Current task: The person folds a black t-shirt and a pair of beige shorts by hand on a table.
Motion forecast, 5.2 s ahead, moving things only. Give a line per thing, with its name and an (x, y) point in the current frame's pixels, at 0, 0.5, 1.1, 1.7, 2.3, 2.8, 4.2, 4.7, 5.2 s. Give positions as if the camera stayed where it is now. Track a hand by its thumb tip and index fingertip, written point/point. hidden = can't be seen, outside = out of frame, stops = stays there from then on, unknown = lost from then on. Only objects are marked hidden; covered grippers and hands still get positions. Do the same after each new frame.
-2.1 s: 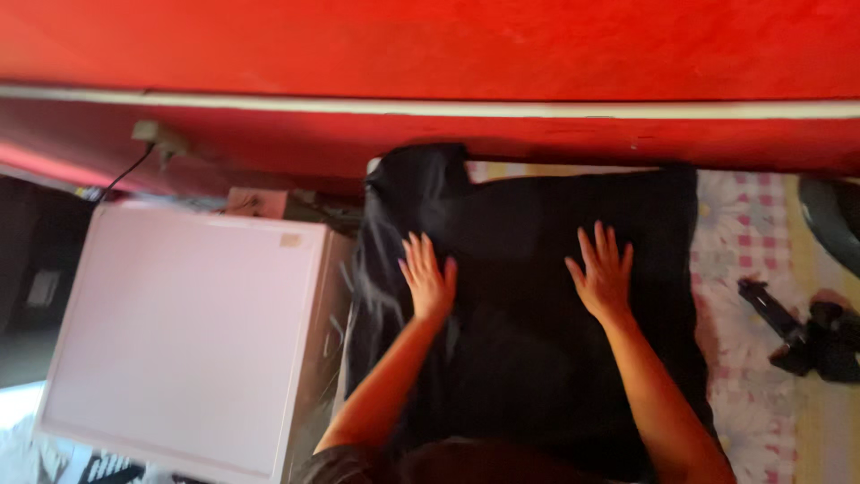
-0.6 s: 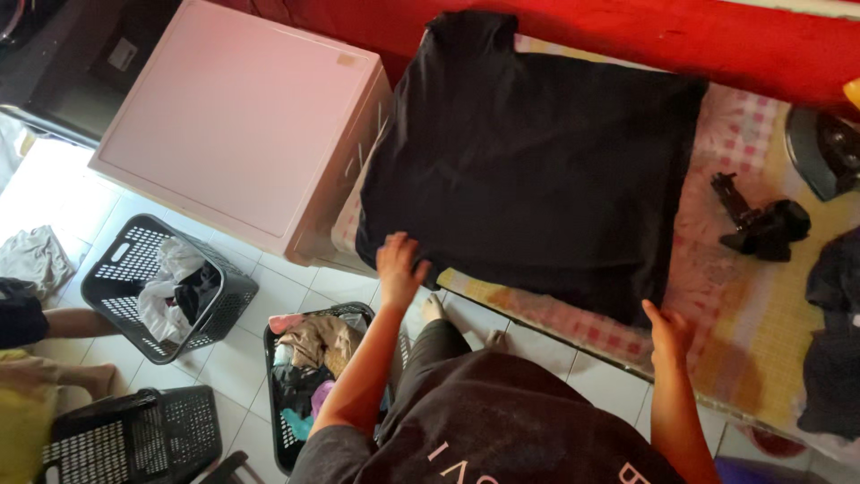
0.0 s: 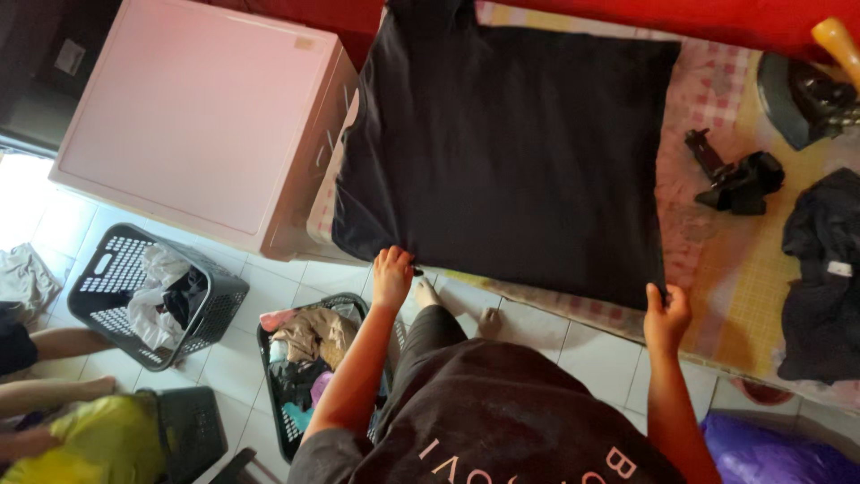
black t-shirt: (504, 155) (498, 166) (497, 167) (497, 159) (495, 160) (495, 160) (505, 151) (477, 154) (462, 164)
left hand: (408, 269)/(411, 259) (429, 250)/(425, 233) (351, 190)/(335, 179) (339, 163)/(325, 155) (429, 161)/(417, 131) (448, 133)/(436, 105) (473, 6)/outside (509, 71)/(530, 56) (527, 0)/outside
right hand: (645, 283)/(657, 284) (569, 244)/(583, 228) (516, 208)/(535, 181) (503, 181)/(518, 166) (532, 143)/(556, 129) (605, 93)/(628, 66) (638, 48)/(653, 39) (586, 175)/(597, 156) (559, 273)/(579, 266)

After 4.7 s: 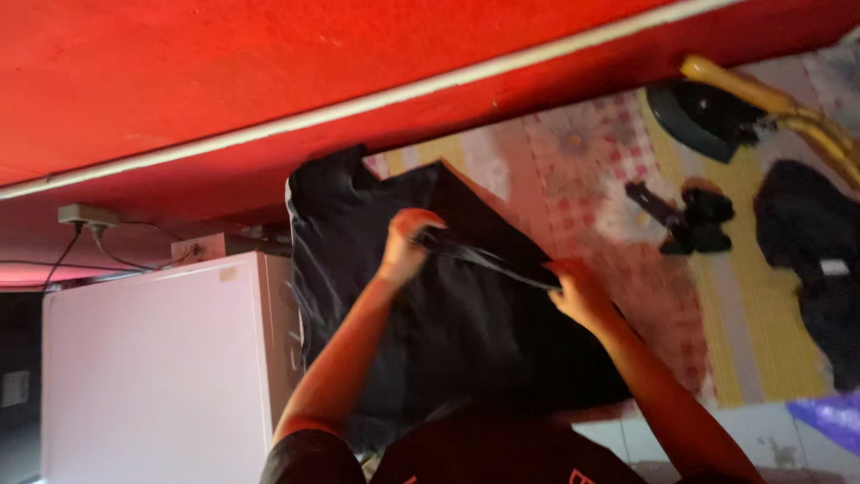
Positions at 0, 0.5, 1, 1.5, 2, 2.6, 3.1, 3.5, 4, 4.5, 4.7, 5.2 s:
black t-shirt: (437, 302) (429, 330) (461, 297) (473, 283) (476, 295) (487, 328) (477, 409) (450, 220) (445, 292) (457, 317) (458, 325) (460, 314)
left hand: (428, 242)/(440, 227) (413, 196)/(418, 178) (570, 125)/(567, 107) (495, 371)/(474, 350) (355, 416)/(332, 422) (278, 423)/(286, 419) outside (76, 346)/(81, 336) (245, 436)/(252, 437) (356, 442)/(353, 448) (358, 452)/(351, 464) (418, 384)/(387, 370)
right hand: (549, 285)/(549, 264) (574, 390)/(589, 371) (633, 365)/(640, 347) (643, 371)/(651, 353) (647, 381)/(662, 375) (791, 318)/(785, 319) (786, 243)/(779, 241) (748, 217)/(740, 214) (702, 271)/(697, 265) (686, 360)/(681, 349) (712, 363)/(713, 351) (494, 358)/(488, 326)

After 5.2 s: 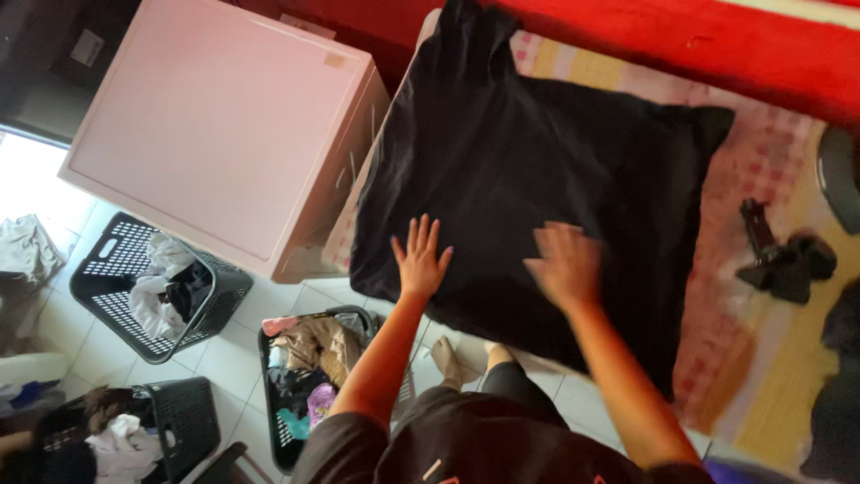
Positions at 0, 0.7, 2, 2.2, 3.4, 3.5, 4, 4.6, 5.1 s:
black t-shirt: (531, 208) (537, 192) (567, 164) (556, 168) (532, 166) (532, 164) (540, 201) stops
left hand: (450, 249)/(432, 220) (335, 201)/(330, 199) (570, 111)/(559, 79) (556, 126)/(552, 97) (365, 204)/(355, 205) (362, 203)/(351, 203) (490, 106)/(479, 73) (497, 165)/(484, 131) (502, 268)/(494, 238)
right hand: (534, 263)/(549, 232) (680, 144)/(696, 125) (659, 119)/(690, 95) (670, 131)/(703, 109) (410, 84)/(410, 77) (408, 76)/(407, 69) (520, 119)/(532, 89) (524, 185)/(540, 156) (542, 266)/(556, 243)

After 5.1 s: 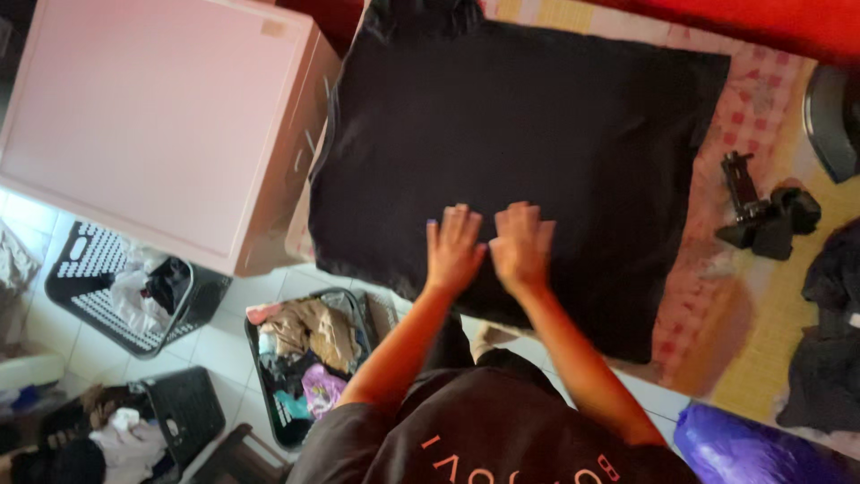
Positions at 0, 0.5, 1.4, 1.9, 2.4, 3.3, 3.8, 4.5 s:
left hand: (470, 245)/(459, 214) (445, 271)/(427, 245) (357, 262)/(322, 253) (444, 264)/(423, 234) (321, 222)/(310, 219) (426, 84)/(400, 53) (430, 32)/outside (339, 233)/(311, 213)
right hand: (509, 241)/(522, 216) (556, 298)/(579, 275) (589, 333)/(611, 307) (512, 291)/(524, 262) (471, 231)/(482, 197) (630, 101)/(672, 81) (673, 83)/(714, 61) (575, 310)/(595, 280)

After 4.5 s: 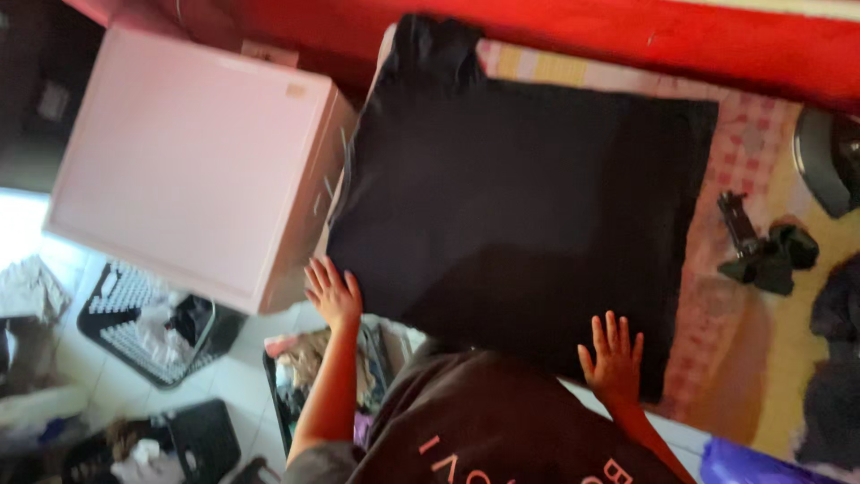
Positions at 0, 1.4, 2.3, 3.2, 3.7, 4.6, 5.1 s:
black t-shirt: (517, 215) (514, 222) (526, 179) (523, 180) (513, 212) (517, 223) (515, 219)
left hand: (355, 272)/(329, 253) (364, 314)/(361, 307) (355, 223)/(339, 226) (340, 231)/(331, 245) (343, 271)/(329, 276) (461, 295)/(443, 266) (578, 332)/(589, 302)
right hand: (581, 345)/(599, 316) (643, 399)/(640, 386) (674, 261)/(686, 270) (681, 276)/(689, 285) (669, 311)/(685, 316) (652, 313)/(672, 296) (672, 288)/(684, 292)

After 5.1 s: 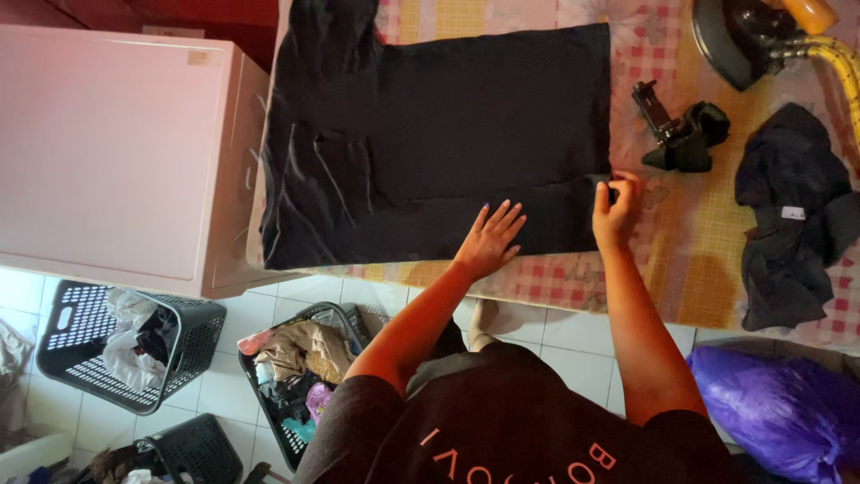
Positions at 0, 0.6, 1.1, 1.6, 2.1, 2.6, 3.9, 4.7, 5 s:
left hand: (519, 248)/(524, 216) (541, 242)/(550, 211) (539, 243)/(549, 211) (508, 244)/(511, 212) (430, 250)/(412, 224) (301, 256)/(277, 240) (269, 232)/(255, 217) (296, 139)/(282, 134) (313, 170)/(296, 144)
right hand: (598, 185)/(609, 185) (601, 211)/(614, 204) (600, 208)/(612, 216) (560, 226)/(577, 195) (502, 242)/(510, 208) (417, 248)/(414, 217) (355, 143)/(364, 142) (363, 139)/(372, 136) (326, 179)/(321, 151)

